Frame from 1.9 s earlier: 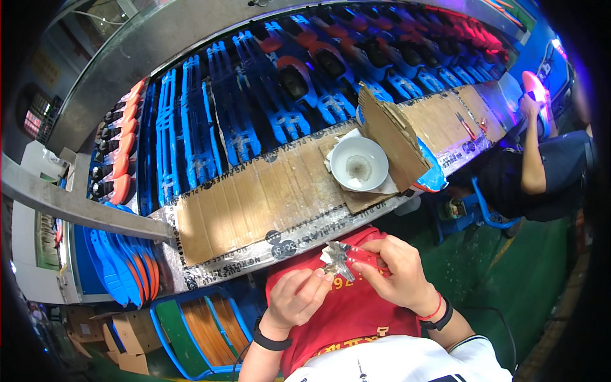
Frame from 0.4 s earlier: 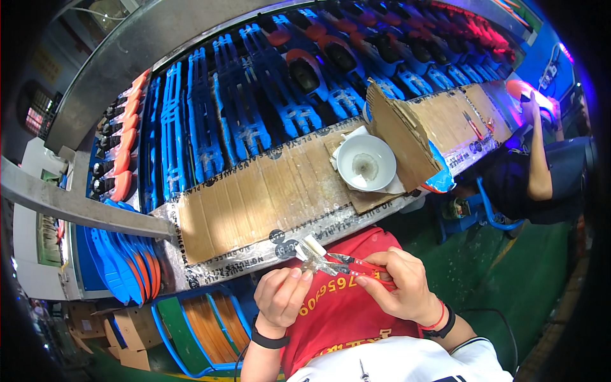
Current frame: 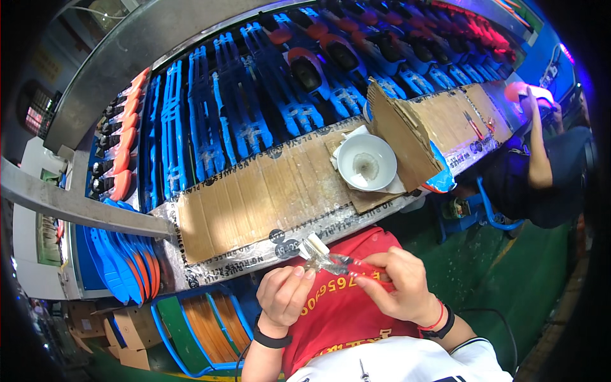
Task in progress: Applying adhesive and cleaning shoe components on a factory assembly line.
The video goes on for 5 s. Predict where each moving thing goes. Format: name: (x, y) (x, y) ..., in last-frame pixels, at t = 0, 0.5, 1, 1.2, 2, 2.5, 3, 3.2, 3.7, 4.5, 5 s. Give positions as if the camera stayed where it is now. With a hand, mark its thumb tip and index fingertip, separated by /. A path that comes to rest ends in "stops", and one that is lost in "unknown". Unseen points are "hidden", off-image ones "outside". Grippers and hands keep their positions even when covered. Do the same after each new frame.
metal clip with white pad: (318, 257) (292, 258) (309, 262) (312, 266) (315, 268) (318, 267) (323, 265) (323, 267) (324, 264) (332, 261) (331, 254)
red thread snips: (359, 269) (360, 272) (358, 261) (356, 264) (355, 269) (360, 269) (367, 271) (371, 272) (372, 265) (370, 262) (368, 257)
left hand: (308, 275)/(312, 272) (298, 270)/(274, 262) (302, 273)/(292, 250) (302, 276)/(295, 252) (303, 278)/(297, 254) (308, 281)/(301, 260) (308, 279)/(303, 262) (308, 280)/(305, 262) (310, 281)/(310, 265) (321, 281)/(330, 266) (325, 277)/(330, 262)
right hand: (358, 281)/(367, 265) (358, 285)/(370, 267) (360, 274)/(369, 255) (359, 276)/(368, 255) (358, 278)/(366, 260) (360, 282)/(370, 260) (369, 284)/(379, 264) (374, 285)/(383, 264) (375, 273)/(375, 264) (371, 268)/(373, 263) (366, 267)/(374, 254)

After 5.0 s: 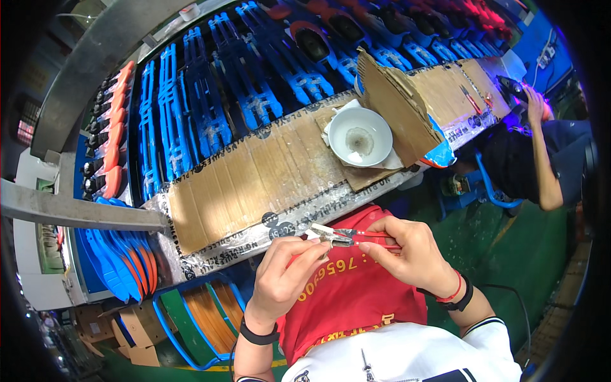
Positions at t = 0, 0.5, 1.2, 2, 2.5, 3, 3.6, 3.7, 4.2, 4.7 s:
left hand: (322, 261)/(325, 246) (319, 261)/(322, 248) (306, 254)/(305, 241) (303, 264)/(307, 260) (306, 264)/(308, 259) (307, 266)/(310, 259) (310, 268)/(314, 260) (310, 267)/(315, 260) (314, 267)/(319, 260) (318, 268)/(326, 266)
right hand: (364, 249)/(372, 235) (365, 254)/(374, 238) (368, 243)/(373, 230) (360, 253)/(364, 235) (362, 256)/(367, 239) (360, 256)/(365, 239) (361, 255)/(364, 241) (358, 253)/(360, 240) (363, 248)/(367, 233) (360, 247)/(364, 233)

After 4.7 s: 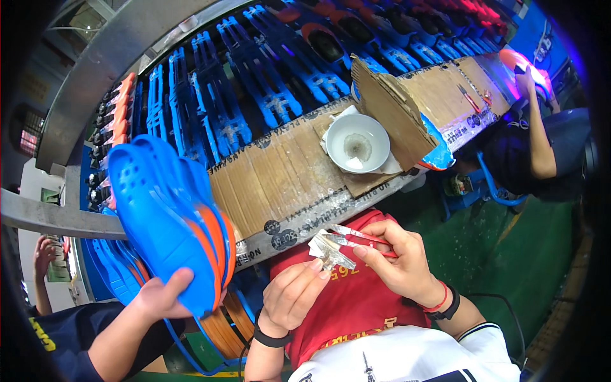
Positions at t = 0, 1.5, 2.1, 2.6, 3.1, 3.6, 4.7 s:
metal clip with white pad: (329, 252) (329, 257) (332, 257) (332, 257) (332, 256) (314, 255) (317, 247)
red thread snips: (364, 242) (366, 259) (371, 253) (370, 257) (371, 253) (379, 239) (368, 251)
left hand: (319, 274)/(326, 271) (316, 280)/(323, 277) (318, 279)/(327, 282) (317, 279)/(327, 280) (319, 280)/(328, 281) (308, 270)/(293, 262) (309, 270)/(298, 249)
right hand: (359, 253)/(362, 238) (364, 268)/(371, 250) (369, 266)/(378, 248) (367, 269)/(376, 251) (368, 266)/(376, 249) (378, 256)/(386, 238) (367, 261)/(379, 242)

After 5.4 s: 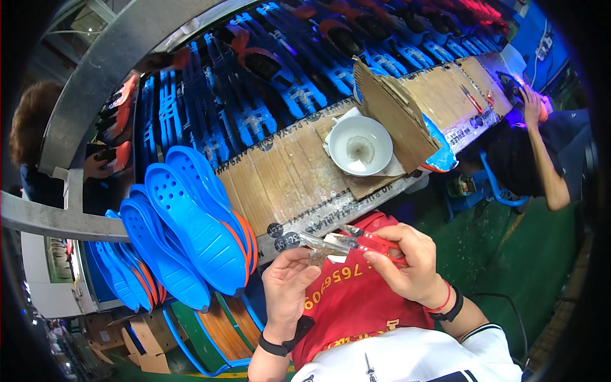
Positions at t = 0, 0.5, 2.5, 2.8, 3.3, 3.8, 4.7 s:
metal clip with white pad: (323, 247) (318, 242) (322, 231) (322, 230) (324, 230) (321, 229) (318, 229)
left hand: (314, 270)/(305, 249) (313, 268)/(303, 249) (310, 251)/(310, 239) (310, 249)/(316, 240) (314, 250)/(320, 246) (307, 248)/(319, 248) (312, 246)/(316, 243)

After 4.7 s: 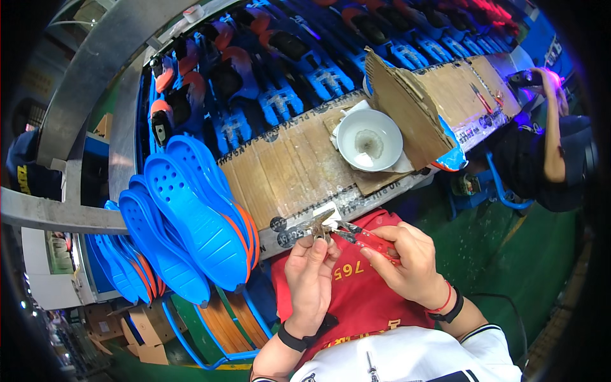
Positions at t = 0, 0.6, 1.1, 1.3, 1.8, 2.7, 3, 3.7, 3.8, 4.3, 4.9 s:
metal clip with white pad: (324, 225) (327, 229) (329, 229) (326, 226) (328, 228) (330, 234) (332, 238) (334, 241) (334, 240) (336, 240) (335, 235)
red thread snips: (368, 241) (370, 241) (365, 240) (366, 239) (366, 239) (370, 245) (372, 248) (376, 252) (377, 251) (377, 249) (378, 243)
left hand: (317, 243)/(320, 239) (327, 250)/(320, 240) (330, 250)/(324, 241) (326, 245)/(321, 239) (323, 248)/(323, 244) (318, 253)/(326, 243) (322, 257)/(328, 249) (323, 262)/(328, 248) (326, 263)/(328, 252) (336, 264)/(329, 253) (340, 256)/(323, 248)
right hand: (364, 251)/(376, 233) (369, 251)/(378, 233) (368, 248)/(374, 233) (372, 249)/(380, 233) (372, 247)/(379, 233) (375, 254)/(384, 241) (375, 256)/(385, 241) (379, 261)/(390, 246) (379, 261)/(389, 246) (377, 257)/(388, 244) (377, 254)/(385, 235)

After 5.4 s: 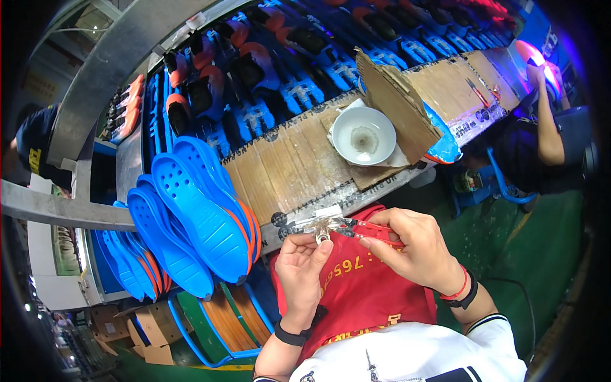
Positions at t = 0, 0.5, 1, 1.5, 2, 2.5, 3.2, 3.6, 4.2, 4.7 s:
red thread snips: (368, 231) (368, 231) (367, 230) (373, 226) (366, 226) (355, 227) (348, 222) (365, 216) (378, 234) (374, 229)
left hand: (324, 243)/(313, 235) (327, 243)/(313, 235) (335, 244)/(317, 236) (332, 244)/(311, 239) (329, 246)/(310, 235) (334, 248)/(317, 234) (334, 245)/(319, 230) (327, 241)/(310, 228) (311, 246)/(313, 242) (311, 243)/(316, 240)
right hand: (367, 244)/(375, 224) (368, 244)/(376, 224) (365, 242)/(374, 221) (370, 239)/(380, 219) (363, 239)/(367, 219) (369, 236)/(360, 221) (367, 235)/(357, 218) (372, 232)/(367, 219) (386, 233)/(387, 231) (383, 229)/(384, 226)

